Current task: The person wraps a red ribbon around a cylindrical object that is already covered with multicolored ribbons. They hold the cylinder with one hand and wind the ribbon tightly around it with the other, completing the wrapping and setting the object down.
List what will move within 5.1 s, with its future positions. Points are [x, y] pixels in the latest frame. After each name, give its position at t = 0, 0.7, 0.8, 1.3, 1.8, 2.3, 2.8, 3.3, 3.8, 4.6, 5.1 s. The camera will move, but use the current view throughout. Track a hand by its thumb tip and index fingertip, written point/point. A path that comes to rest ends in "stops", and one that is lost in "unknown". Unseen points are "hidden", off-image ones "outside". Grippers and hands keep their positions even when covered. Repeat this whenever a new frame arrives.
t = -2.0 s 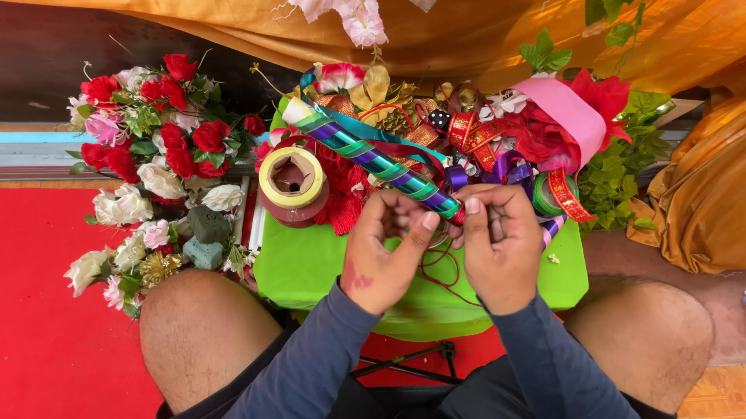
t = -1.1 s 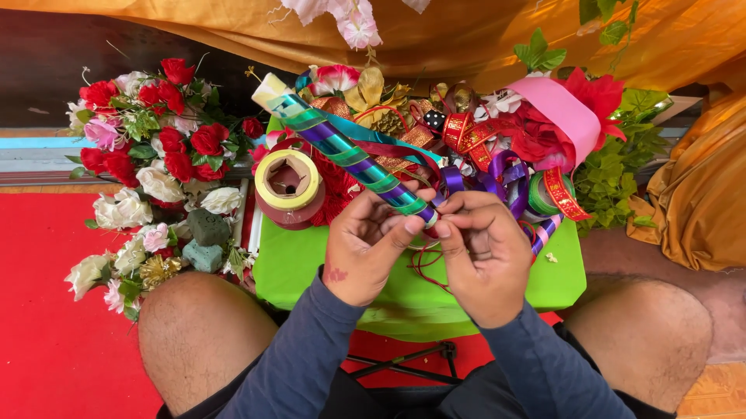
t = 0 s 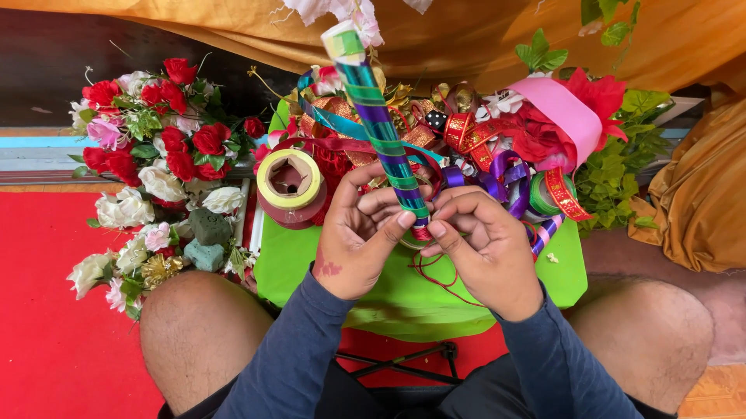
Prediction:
tube wrapped in green, teal and purple ribbons: [380, 130] [381, 132] [384, 133] [401, 139] [407, 142] [413, 139] [406, 138] [444, 123] [461, 107] [499, 108] [508, 114]
thin red cord: [437, 265] [436, 265] [435, 265] [438, 266] [438, 266] [441, 265] [443, 265] [442, 264] [446, 266] [451, 260] [456, 263]
left hand: [412, 214]/[389, 163] [406, 218]/[380, 170] [407, 220]/[381, 173] [416, 229]/[390, 180] [416, 230]/[391, 183] [420, 231]/[397, 171] [414, 225]/[393, 156] [417, 221]/[394, 162] [433, 232]/[425, 217] [433, 225]/[440, 214] [430, 233]/[451, 224]
right hand: [436, 222]/[439, 220] [429, 234]/[430, 215] [426, 239]/[428, 217] [426, 244]/[431, 234] [425, 246]/[434, 239] [434, 235]/[435, 233] [425, 230]/[423, 217] [431, 223]/[426, 214] [439, 218]/[445, 211] [461, 225]/[463, 229] [453, 231]/[456, 229]

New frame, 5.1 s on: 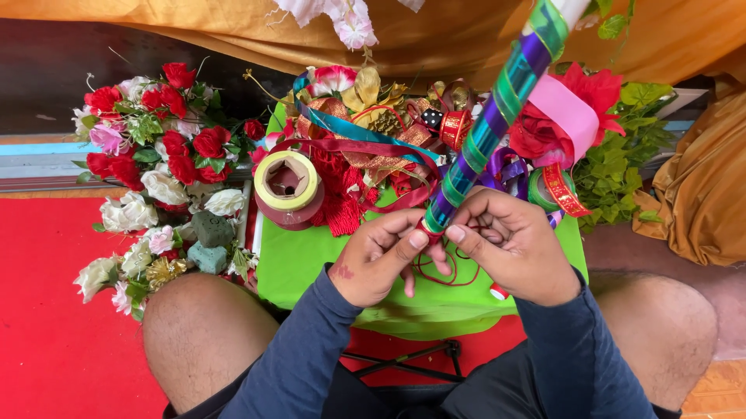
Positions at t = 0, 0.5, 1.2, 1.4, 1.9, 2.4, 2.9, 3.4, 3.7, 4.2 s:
tube wrapped in green, teal and purple ribbons: [501, 111] [496, 129] [479, 140] [478, 133] [461, 125] [467, 126] [447, 122] [467, 136] [472, 134] [429, 111]
thin red cord: [452, 261] [456, 265] [462, 277] [460, 271] [463, 274] [461, 274] [461, 271] [458, 271] [458, 273] [436, 259]
left hand: [425, 231]/[447, 223] [418, 225]/[445, 232] [409, 236]/[441, 260] [420, 228]/[447, 234] [406, 227]/[429, 254] [423, 234]/[451, 238] [408, 236]/[439, 230] [422, 235]/[445, 230] [408, 234]/[437, 236] [390, 218]/[420, 222]
right hand: [449, 229]/[451, 227] [426, 230]/[433, 240] [434, 242]/[428, 247] [438, 234]/[443, 245] [427, 231]/[424, 237] [429, 241]/[435, 245] [423, 237]/[421, 235] [436, 237]/[439, 239] [432, 231]/[439, 241] [424, 221]/[421, 222]

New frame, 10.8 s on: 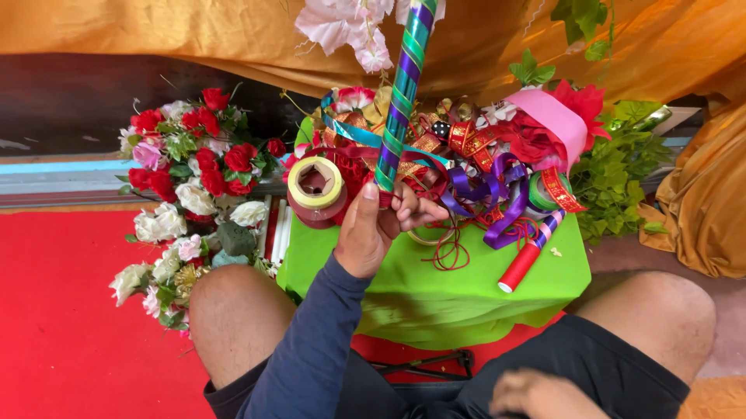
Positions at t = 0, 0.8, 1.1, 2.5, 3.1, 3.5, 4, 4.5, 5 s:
tube wrapped in green, teal and purple ribbons: [403, 95] [436, 107] [438, 112] [460, 119] [491, 124] [458, 110] [495, 134] [509, 132] [509, 130]
thin red cord: [449, 250] [440, 222] [452, 237] [470, 244] [462, 247] [464, 240] [470, 244] [474, 238] [467, 243]
left hand: [369, 185]/[399, 216] [411, 198]/[436, 190] [412, 201]/[441, 191] [419, 217]/[445, 240] [438, 222]/[448, 218] [424, 205]/[450, 206] [432, 220]/[466, 231] [441, 232]/[468, 236] [450, 233]/[457, 218]
right hand: [485, 406]/[488, 392] [439, 206]/[442, 207] [440, 204]/[444, 207] [440, 222]/[437, 205] [456, 217]/[462, 218] [440, 208]/[441, 205] [452, 216]/[451, 225] [449, 218]/[461, 231] [464, 213]/[477, 227]

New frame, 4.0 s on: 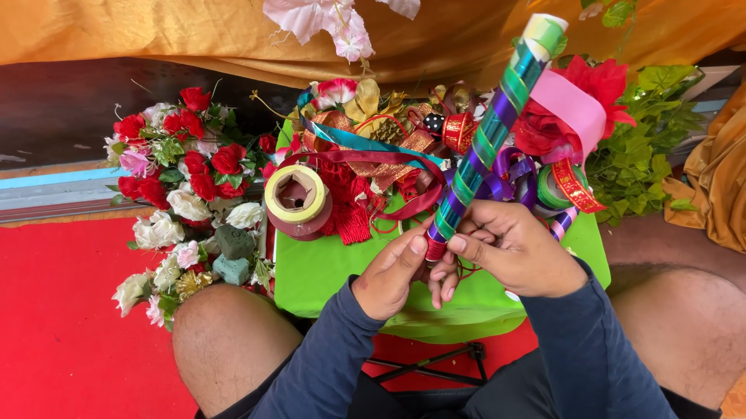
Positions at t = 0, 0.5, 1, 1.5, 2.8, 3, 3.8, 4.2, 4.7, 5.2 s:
tube wrapped in green, teal and purple ribbons: [491, 135] [506, 134] [507, 129] [459, 109] [464, 136] [453, 132] [485, 126] [463, 124] [481, 128] [469, 134]
thin red cord: [464, 268] [467, 266] [462, 264] [463, 264] [462, 277] [466, 275] [481, 287] [486, 290] [489, 290] [487, 303]
left hand: [422, 236]/[462, 245] [432, 252]/[464, 251] [442, 252]/[451, 231] [427, 230]/[446, 222] [425, 236]/[455, 233] [414, 230]/[453, 241] [430, 233]/[449, 229] [418, 238]/[452, 245] [432, 239]/[455, 232] [420, 241]/[456, 255]
right hand: [443, 236]/[442, 245] [438, 241]/[452, 256] [457, 228]/[474, 244] [446, 230]/[448, 226] [431, 246]/[437, 248] [432, 241]/[436, 243] [447, 229]/[451, 223] [436, 244]/[429, 226] [447, 235]/[454, 235] [444, 238]/[435, 229]

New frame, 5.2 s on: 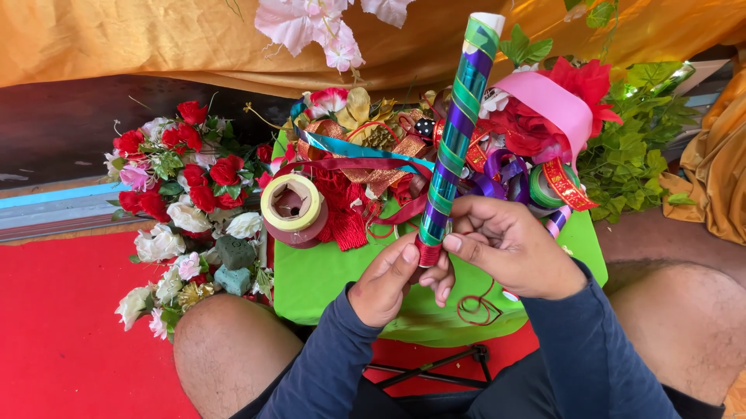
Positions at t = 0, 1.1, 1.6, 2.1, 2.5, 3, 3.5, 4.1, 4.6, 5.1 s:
tube wrapped in green, teal and purple ribbons: [456, 137] [451, 135] [442, 135] [448, 134] [487, 121] [489, 115] [433, 138] [408, 126] [424, 124] [416, 140]
thin red cord: [479, 303] [487, 296] [482, 299] [477, 290] [490, 290] [489, 287] [485, 301] [474, 295] [473, 293] [467, 289]
left hand: [413, 244]/[450, 257] [411, 238]/[447, 247] [414, 224]/[437, 227] [407, 224]/[442, 238] [419, 189]/[435, 166] [422, 160]/[438, 152] [425, 226]/[438, 192] [410, 215]/[433, 211] [411, 213]/[438, 209] [384, 221]/[415, 176]
right hand: [436, 241]/[426, 232] [427, 244]/[410, 228] [418, 228]/[417, 228] [425, 233]/[413, 223] [454, 214]/[451, 209] [455, 207]/[456, 206] [440, 224]/[439, 219] [428, 225]/[425, 222] [421, 226]/[421, 224] [415, 235]/[404, 215]

